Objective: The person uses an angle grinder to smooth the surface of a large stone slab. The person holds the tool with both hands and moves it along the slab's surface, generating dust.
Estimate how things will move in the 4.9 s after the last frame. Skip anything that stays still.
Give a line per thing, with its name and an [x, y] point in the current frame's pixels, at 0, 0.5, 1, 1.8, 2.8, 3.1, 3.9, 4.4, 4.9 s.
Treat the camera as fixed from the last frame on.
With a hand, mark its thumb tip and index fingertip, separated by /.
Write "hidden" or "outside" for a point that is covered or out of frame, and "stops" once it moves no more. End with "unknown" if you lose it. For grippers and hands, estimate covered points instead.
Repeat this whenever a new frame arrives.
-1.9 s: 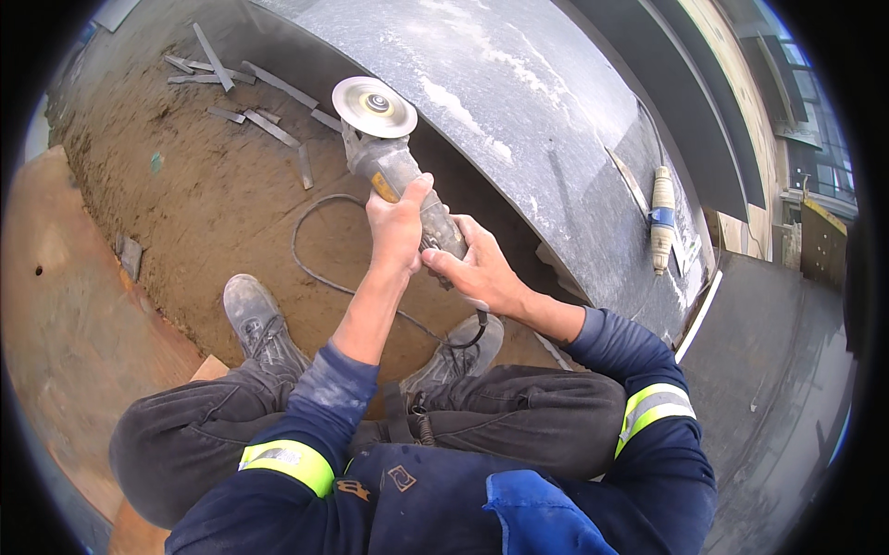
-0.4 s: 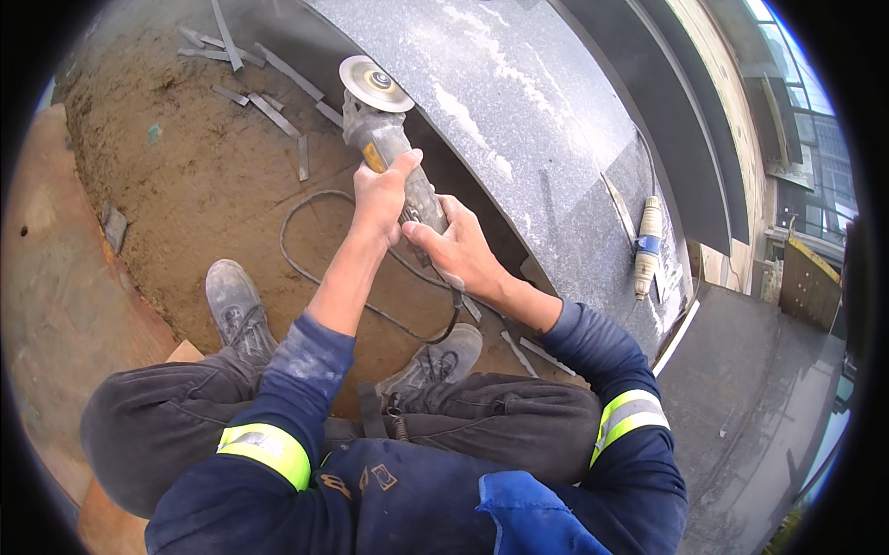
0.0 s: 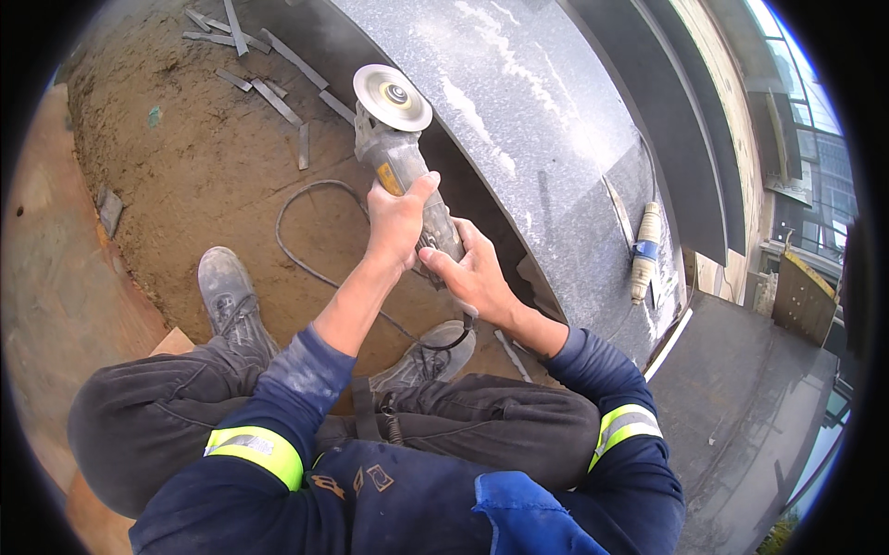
grey corded angle grinder: [404, 166] [411, 180] [406, 165] [397, 144] [421, 190] [422, 192] [409, 168] [404, 155] [411, 168]
left hand: [433, 174]/[422, 175] [441, 188]/[428, 187] [430, 174]/[422, 175] [423, 150]/[418, 156] [451, 203]/[433, 193] [453, 204]/[435, 195] [439, 177]/[425, 172] [429, 162]/[420, 161] [438, 176]/[425, 174]
right hand: [423, 254]/[434, 226] [432, 269]/[440, 240] [423, 253]/[434, 225] [410, 224]/[422, 203] [441, 276]/[450, 246] [443, 278]/[452, 247] [432, 252]/[442, 226] [419, 236]/[431, 212] [427, 253]/[440, 226]

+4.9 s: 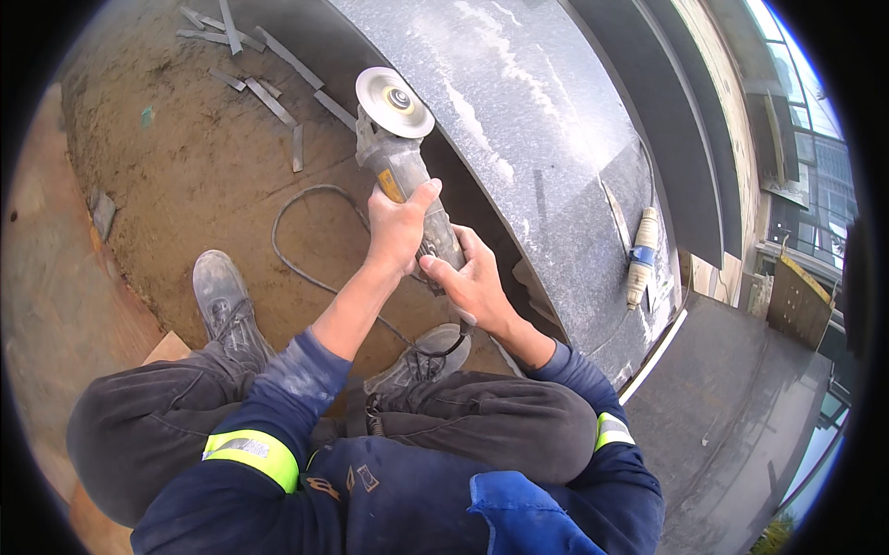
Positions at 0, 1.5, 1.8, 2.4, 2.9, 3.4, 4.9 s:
grey corded angle grinder: [407, 172] [406, 174] [403, 166] [406, 165] [415, 196] [421, 207] [404, 161]
left hand: [435, 181]/[421, 178] [433, 182]/[422, 181] [431, 175]/[418, 175] [416, 164]/[415, 165] [435, 194]/[432, 198] [443, 209]/[439, 211] [423, 156]/[422, 166]
right hand: [423, 261]/[436, 231] [427, 264]/[438, 230] [422, 256]/[433, 226] [420, 258]/[432, 220] [439, 291]/[448, 252] [446, 302]/[455, 262] [420, 253]/[433, 221]

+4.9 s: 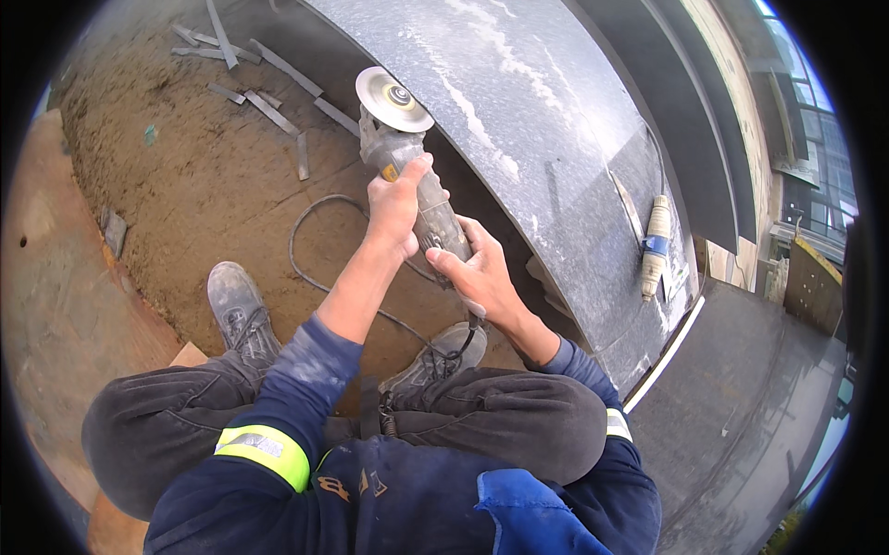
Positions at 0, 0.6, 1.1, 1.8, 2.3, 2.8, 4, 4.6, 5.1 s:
grey corded angle grinder: [408, 164] [418, 195] [431, 217] [426, 204] [419, 189] [414, 173] [442, 230] [436, 218] [432, 206]
left hand: [427, 158]/[427, 167] [439, 193]/[438, 198] [453, 216]/[448, 217] [449, 204]/[444, 206] [440, 188]/[437, 194] [432, 170]/[432, 179] [464, 228]/[460, 228] [459, 216]/[457, 219] [452, 204]/[450, 207]
right hand: [430, 255]/[441, 222] [445, 291]/[452, 253] [460, 310]/[467, 273] [457, 296]/[464, 261] [448, 283]/[452, 254] [437, 266]/[444, 240] [472, 320]/[476, 283] [468, 309]/[473, 274] [459, 298]/[465, 265]

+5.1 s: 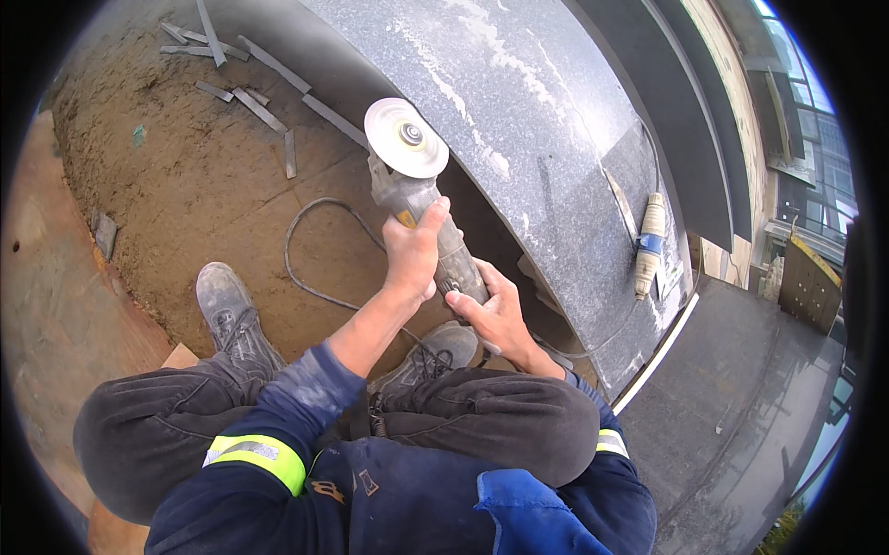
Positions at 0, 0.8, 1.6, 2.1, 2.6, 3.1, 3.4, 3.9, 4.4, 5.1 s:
grey corded angle grinder: [421, 204] [407, 179] [434, 226] [438, 229] [428, 213] [420, 192] [415, 183] [420, 192] [438, 233] [437, 231]
left hand: [442, 202]/[440, 205] [428, 176]/[428, 183] [457, 225]/[454, 230] [459, 229]/[455, 231] [451, 213]/[448, 215] [440, 193]/[439, 200] [436, 183]/[434, 190] [441, 193]/[438, 200] [460, 233]/[453, 234] [458, 231]/[453, 229]
right hand: [450, 298]/[455, 264] [429, 276]/[433, 249] [462, 319]/[467, 283] [466, 322]/[470, 284] [459, 308]/[463, 270] [446, 291]/[450, 258] [438, 280]/[443, 250] [443, 290]/[448, 257] [466, 326]/[469, 288] [465, 323]/[469, 285]

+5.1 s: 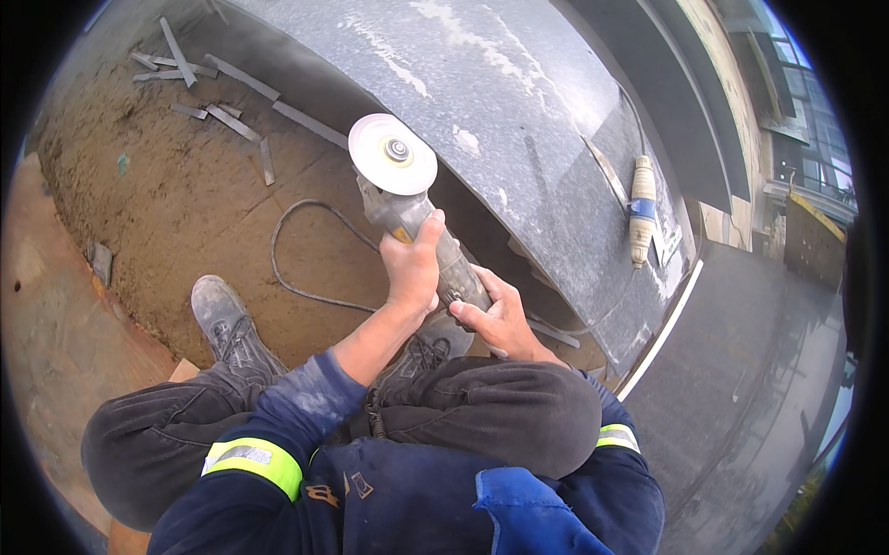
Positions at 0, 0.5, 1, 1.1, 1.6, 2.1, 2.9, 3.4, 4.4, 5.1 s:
grey corded angle grinder: [415, 218] [404, 202] [395, 183] [392, 177] [404, 199] [430, 240] [425, 226] [417, 215] [400, 183] [433, 238]
left hand: [436, 215]/[432, 214] [427, 200]/[425, 201] [416, 181]/[414, 186] [414, 175]/[413, 182] [427, 196]/[423, 200] [451, 237]/[448, 236] [446, 224]/[443, 222] [441, 213]/[437, 214] [422, 181]/[419, 188] [455, 236]/[451, 236]
right hand: [453, 308]/[456, 269] [445, 295]/[447, 258] [432, 279]/[434, 245] [428, 274]/[429, 243] [444, 293]/[446, 254] [469, 327]/[470, 289] [463, 316]/[463, 277] [457, 306]/[459, 268] [433, 279]/[434, 243] [470, 326]/[472, 287]

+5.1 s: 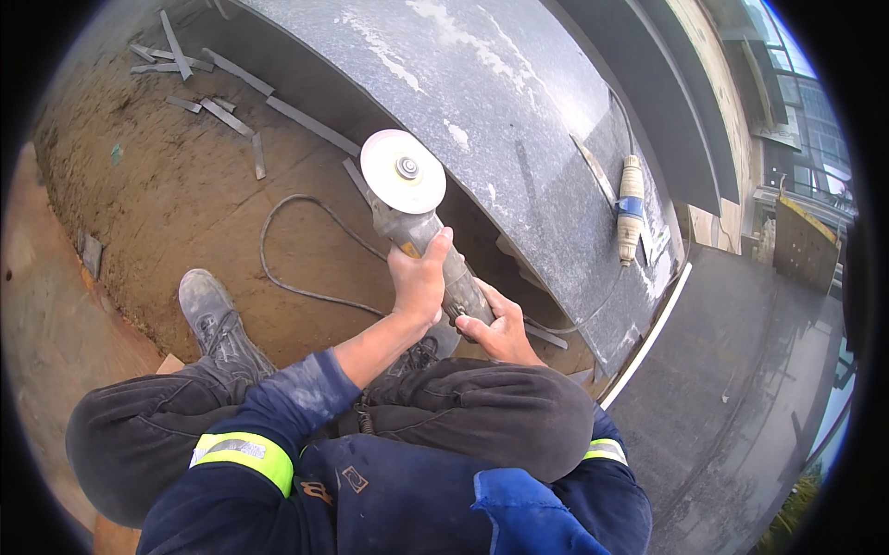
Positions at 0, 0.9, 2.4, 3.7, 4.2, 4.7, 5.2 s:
grey corded angle grinder: [422, 233] [412, 218] [422, 230] [414, 217] [403, 197] [418, 221] [428, 243]
left hand: [444, 231]/[440, 231] [436, 215]/[431, 215] [444, 227]/[440, 228] [437, 214]/[431, 214] [427, 195]/[423, 199] [440, 219]/[434, 221] [451, 241]/[444, 239]
right hand: [458, 321]/[461, 283] [450, 307]/[452, 268] [457, 319]/[461, 282] [451, 305]/[452, 270] [440, 289]/[440, 255] [454, 311]/[454, 277] [466, 329]/[466, 293]

